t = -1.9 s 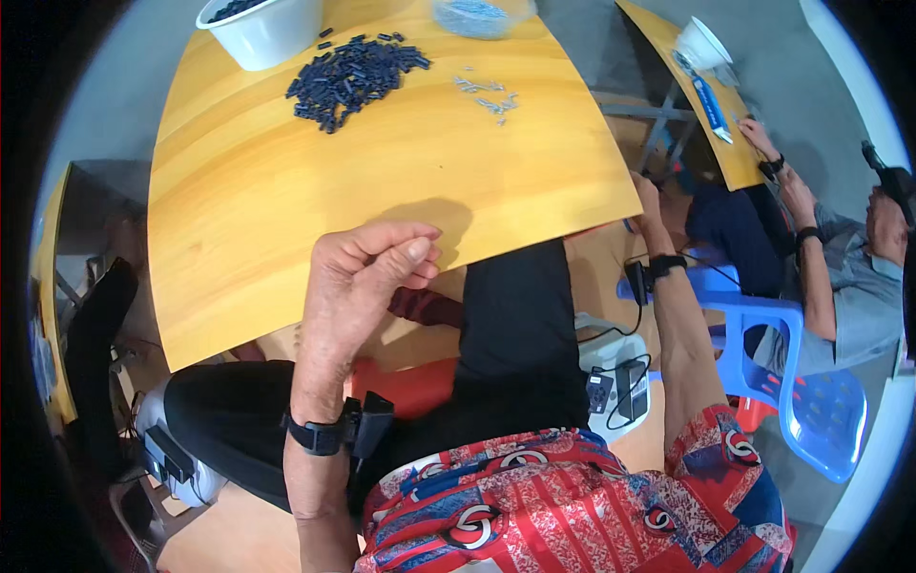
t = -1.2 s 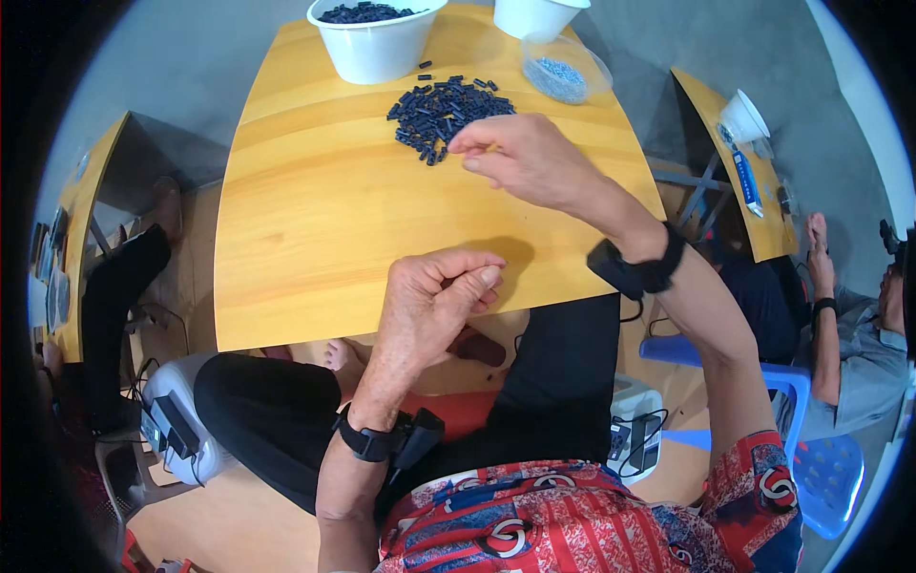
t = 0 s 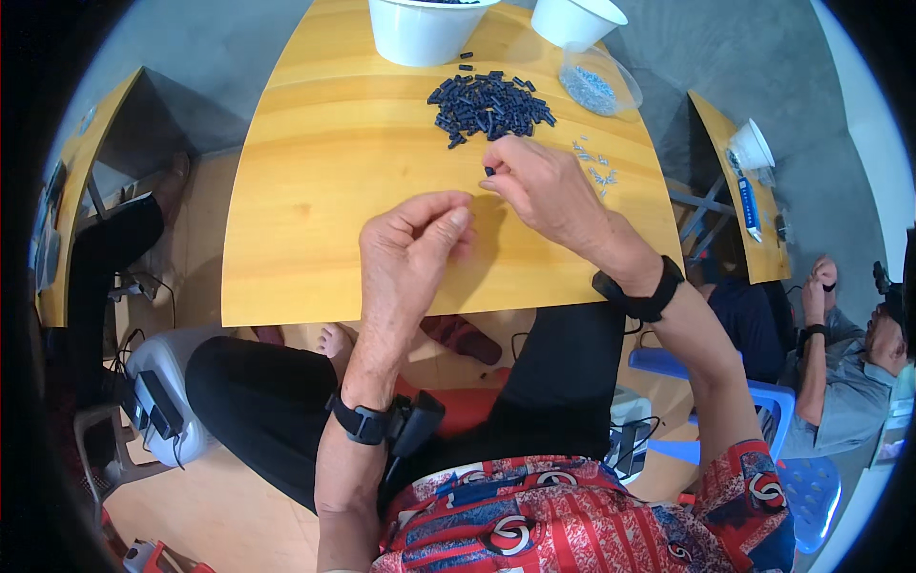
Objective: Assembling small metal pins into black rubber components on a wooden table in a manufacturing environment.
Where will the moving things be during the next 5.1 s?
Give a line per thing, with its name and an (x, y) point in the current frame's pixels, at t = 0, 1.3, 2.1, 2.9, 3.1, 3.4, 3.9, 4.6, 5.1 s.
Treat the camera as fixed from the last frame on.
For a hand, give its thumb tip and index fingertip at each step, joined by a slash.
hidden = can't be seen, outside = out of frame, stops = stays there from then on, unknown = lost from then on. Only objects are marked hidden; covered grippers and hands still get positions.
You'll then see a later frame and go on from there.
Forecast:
black rubber sleeve component: (490, 170) (528, 256) (519, 268) (526, 276) (528, 276) (529, 277) (531, 276) (498, 238) (499, 244)
left hand: (465, 218)/(472, 209) (504, 250)/(513, 243) (512, 274)/(516, 270) (518, 281)/(520, 275) (518, 280)/(521, 276) (520, 281)/(523, 274) (521, 280)/(524, 276) (490, 247)/(494, 236) (490, 255)/(494, 246)
right hand: (491, 183)/(500, 169) (545, 267)/(551, 255) (578, 218)/(572, 209) (576, 158)/(573, 156) (594, 148)/(590, 144) (586, 155)/(581, 151) (571, 150)/(572, 147) (512, 230)/(498, 224) (511, 236)/(501, 212)

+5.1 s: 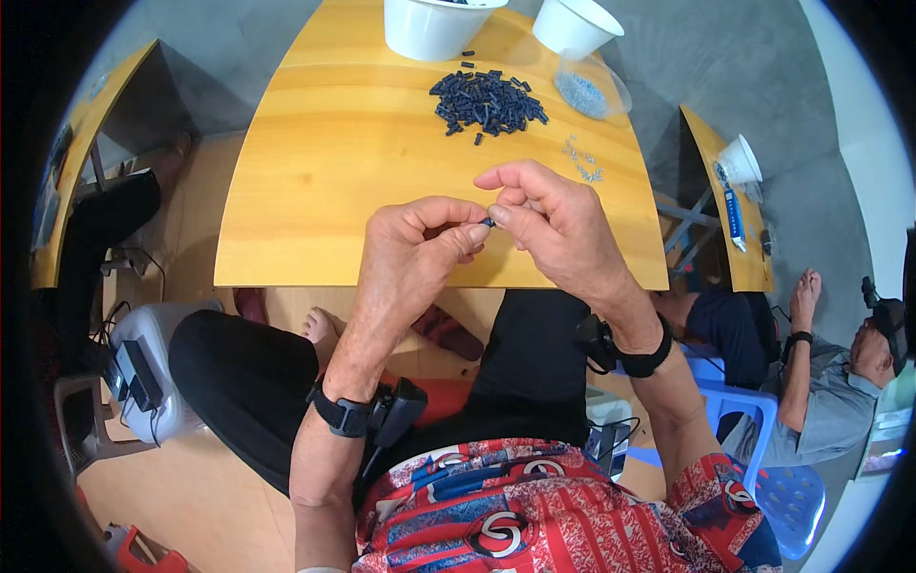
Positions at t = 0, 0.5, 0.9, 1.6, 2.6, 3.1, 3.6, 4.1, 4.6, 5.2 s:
black rubber sleeve component: (487, 222) (469, 218) (466, 208) (468, 208) (475, 211) (475, 217) (467, 225) (471, 225) (466, 227) (449, 201)
small metal pin: (492, 222) (474, 220) (471, 208) (474, 211) hidden hidden hidden hidden hidden hidden
left hand: (478, 232)/(482, 223) (466, 225)/(469, 219) (459, 217)/(463, 210) (461, 216)/(466, 214) (466, 219)/(471, 214) (466, 224)/(471, 219) (465, 230)/(468, 224) (463, 233)/(471, 223) (461, 235)/(465, 227) (439, 210)/(446, 206)
right hand: (498, 213)/(491, 192) (481, 207)/(470, 191) (480, 203)/(477, 198) (490, 219)/(486, 211) (492, 205)/(483, 207) (488, 210)/(480, 214) (481, 224)/(482, 225) (483, 220)/(477, 221) (476, 224)/(475, 227) (491, 144)/(492, 140)

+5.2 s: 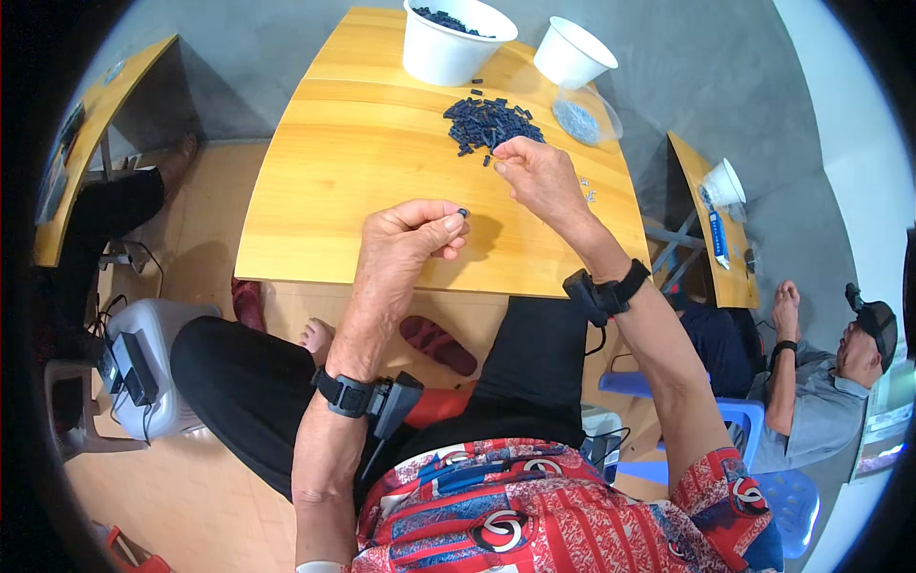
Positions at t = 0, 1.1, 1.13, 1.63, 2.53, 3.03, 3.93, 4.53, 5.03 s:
black rubber sleeve component: (462, 213) (448, 235) stops
black rubber plug component: (487, 159) (507, 221) (508, 223) (464, 234) (458, 233) stops
left hand: (454, 221)/(459, 218) (441, 241)/(447, 233) (440, 244)/(446, 235) stops
right hand: (497, 166)/(497, 162) (513, 223)/(510, 217) (511, 223)/(506, 216) (471, 224)/(464, 221) (464, 231)/(467, 226) (459, 229)/(463, 227) (448, 233)/(456, 232) (470, 220)/(463, 215) (464, 224)/(469, 224)

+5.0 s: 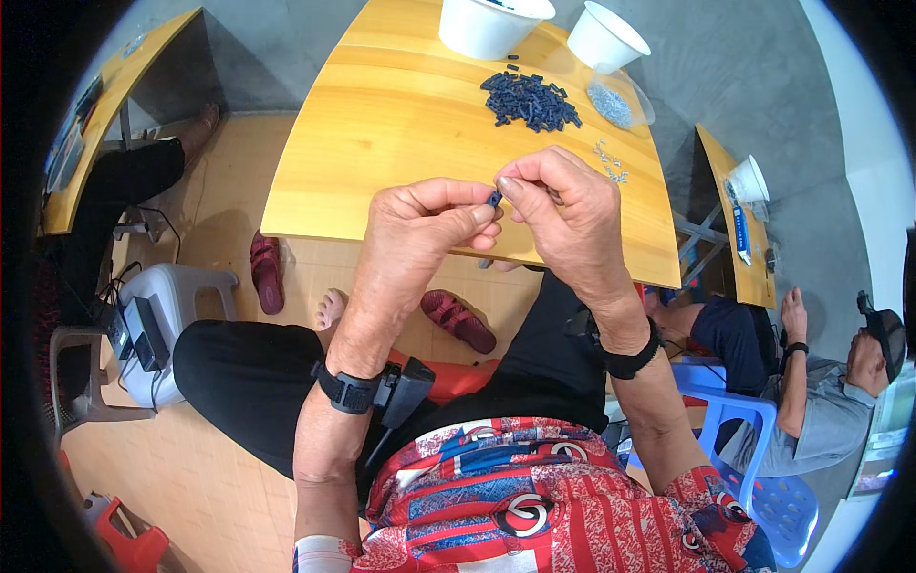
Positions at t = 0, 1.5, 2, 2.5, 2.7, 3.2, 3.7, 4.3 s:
black rubber sleeve component: (492, 201) (498, 207) (505, 217) (632, 227) (662, 231) (710, 238) hidden hidden
black rubber plug component: (497, 193) (500, 200) hidden hidden hidden (712, 237) hidden hidden
left hand: (483, 212)/(490, 196) (487, 215)/(489, 208) (500, 219)/(513, 230) (520, 225)/(533, 233) (539, 222)/(551, 230) (537, 224)/(541, 219) (519, 211)/(523, 208) (516, 210)/(523, 205)
right hand: (508, 187)/(512, 186) (499, 235)/(518, 198) (510, 242)/(533, 226) (536, 247)/(557, 243) (553, 241)/(572, 239) (709, 247)/(707, 234) (675, 262)/(679, 255) (536, 112)/(530, 102)

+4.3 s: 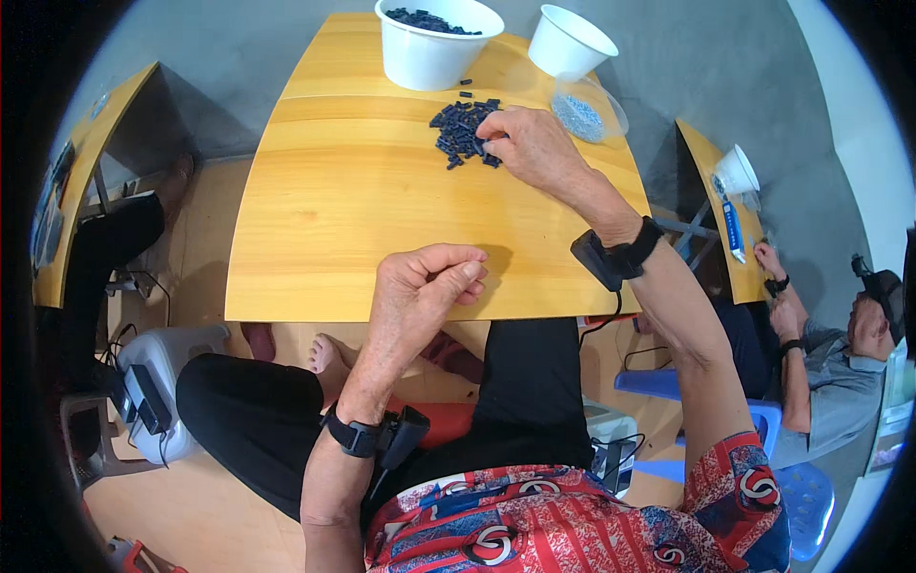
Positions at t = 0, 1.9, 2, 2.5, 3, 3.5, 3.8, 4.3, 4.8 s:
black rubber sleeve component: hidden hidden hidden hidden (441, 222) (467, 241) (475, 254) (473, 266) (475, 278)
black rubber plug component: hidden hidden hidden hidden hidden (485, 240) (485, 250) (494, 270) (490, 280)
left hand: (473, 267)/(481, 259) (467, 258)/(477, 252) (465, 257)/(474, 250) (452, 250)/(462, 245) (431, 231)/(435, 225) (444, 239)/(462, 235) (459, 257)/(472, 247) (464, 277)/(471, 261) (462, 285)/(471, 267)
right hand: (491, 144)/(485, 133) (456, 135)/(454, 142) (449, 138)/(449, 145) (429, 157)/(433, 151) (452, 231)/(461, 224) (484, 251)/(484, 235) (489, 259)/(486, 243) (503, 260)/(489, 260) (501, 262)/(479, 267)

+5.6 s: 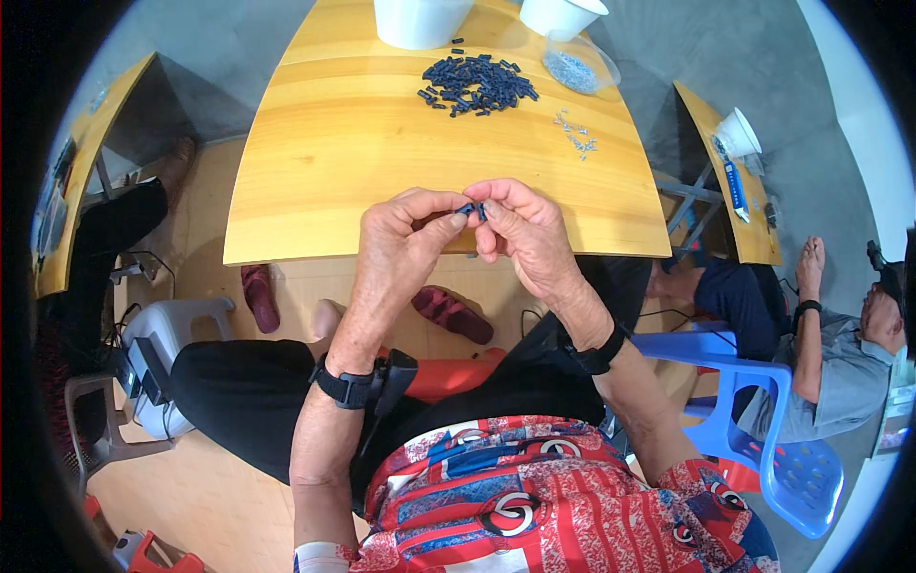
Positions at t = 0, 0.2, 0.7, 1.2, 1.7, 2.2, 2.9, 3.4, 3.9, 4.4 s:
black rubber sleeve component: (467, 209) (464, 208) (461, 207) (464, 209) (467, 209) (469, 209) (471, 213) (472, 213) (485, 212) (481, 209)
black rubber plug component: (481, 212) (480, 212) (481, 210) (484, 212) (482, 207) (485, 202) (519, 175) (519, 175) hidden hidden
right hand: (487, 205)/(467, 198) (485, 207)/(468, 199) (489, 203)/(469, 198) (500, 195)/(480, 204) (498, 200)/(477, 203) (497, 197)/(480, 201) (570, 165)/(570, 154) (582, 166)/(583, 159) (521, 193)/(508, 185) (502, 207)/(486, 194)

